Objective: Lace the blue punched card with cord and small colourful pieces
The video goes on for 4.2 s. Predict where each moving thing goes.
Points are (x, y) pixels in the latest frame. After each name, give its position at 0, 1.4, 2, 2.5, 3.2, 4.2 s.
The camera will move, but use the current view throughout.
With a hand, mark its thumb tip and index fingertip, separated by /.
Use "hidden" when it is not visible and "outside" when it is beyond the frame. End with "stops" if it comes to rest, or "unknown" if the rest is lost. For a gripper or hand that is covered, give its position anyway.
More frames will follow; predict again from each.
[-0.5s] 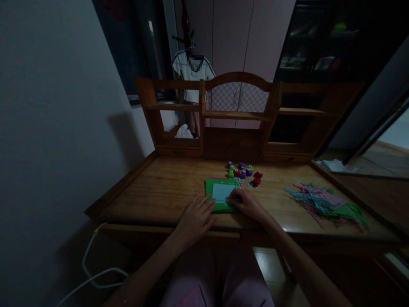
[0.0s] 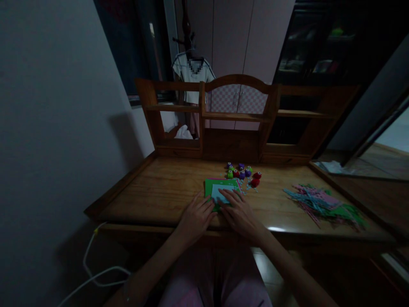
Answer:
left hand: (215, 214)/(219, 205) (216, 215)/(222, 205) (211, 215)/(217, 206) (216, 214)/(220, 204) (207, 216)/(214, 204) (204, 215)/(211, 204)
right hand: (225, 210)/(218, 203) (244, 211)/(236, 208) (224, 210)/(218, 207) (242, 211)/(233, 205) (240, 211)/(235, 209) (241, 217)/(235, 212)

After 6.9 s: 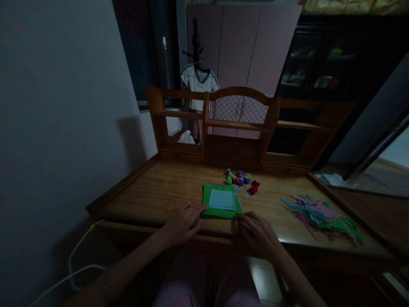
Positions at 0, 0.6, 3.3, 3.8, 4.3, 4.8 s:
left hand: (201, 222)/(210, 207) (213, 196)/(216, 194) (210, 205)/(215, 196) unknown
right hand: (244, 225)/(236, 214) (245, 226)/(236, 214) (216, 209)/(214, 203) (220, 213)/(219, 211) (219, 209)/(219, 207) (226, 216)/(224, 211)

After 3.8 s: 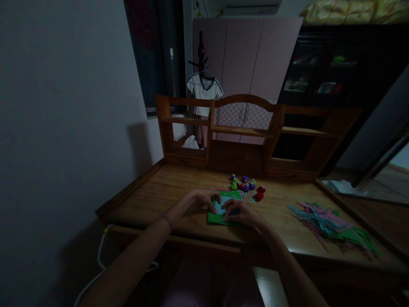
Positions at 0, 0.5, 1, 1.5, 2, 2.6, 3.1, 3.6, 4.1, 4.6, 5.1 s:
blue perforated paper strip: hidden hidden (223, 214) (224, 213) (230, 216) (256, 225) (320, 204) hidden hidden hidden hidden
right hand: (226, 220)/(225, 217) (225, 215)/(224, 213) (233, 223)/(230, 217) (232, 219)/(232, 218) (240, 221)/(238, 221) (261, 228)/(258, 229) (322, 204)/(326, 204) (263, 226)/(260, 222) (245, 216)/(242, 205) (239, 217)/(238, 216) (237, 218)/(238, 218)

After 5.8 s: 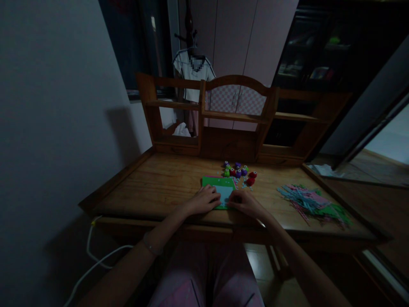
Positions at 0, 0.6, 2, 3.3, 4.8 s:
left hand: (221, 204)/(218, 203) (220, 204)/(218, 201) (219, 200)/(214, 200) (219, 205)/(214, 199) (211, 219)/(216, 206)
right hand: (228, 204)/(230, 204) (228, 204)/(230, 203) (230, 202)/(230, 203) (253, 214)/(248, 199) (240, 212)/(230, 205)

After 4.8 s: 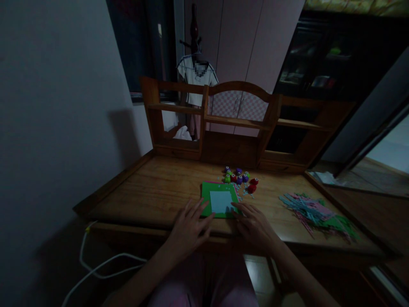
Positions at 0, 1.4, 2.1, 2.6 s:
left hand: (210, 228)/(217, 214) (229, 229)/(231, 215) (211, 233)/(213, 217) (215, 200)/(219, 197)
right hand: (241, 222)/(231, 214) (247, 218)/(236, 205) (236, 225)/(231, 207) (233, 217)/(231, 201)

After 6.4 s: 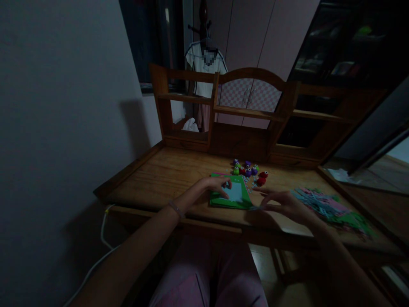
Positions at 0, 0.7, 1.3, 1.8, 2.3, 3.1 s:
light blue paper card: (232, 191) (231, 191) (228, 177) (208, 191) (186, 190) (183, 190)
blue perforated paper strip: (255, 208) (322, 204) hidden hidden hidden hidden
left hand: (227, 198)/(230, 189) (238, 201)/(232, 189) (228, 181)/(227, 180) (209, 199)/(207, 196) (191, 196)/(190, 184) (241, 170)/(237, 165)
right hand: (269, 207)/(266, 208) (330, 205)/(325, 198) (300, 229)/(291, 220) (257, 207)/(250, 201) (249, 187)/(247, 181) (261, 177)/(261, 175)

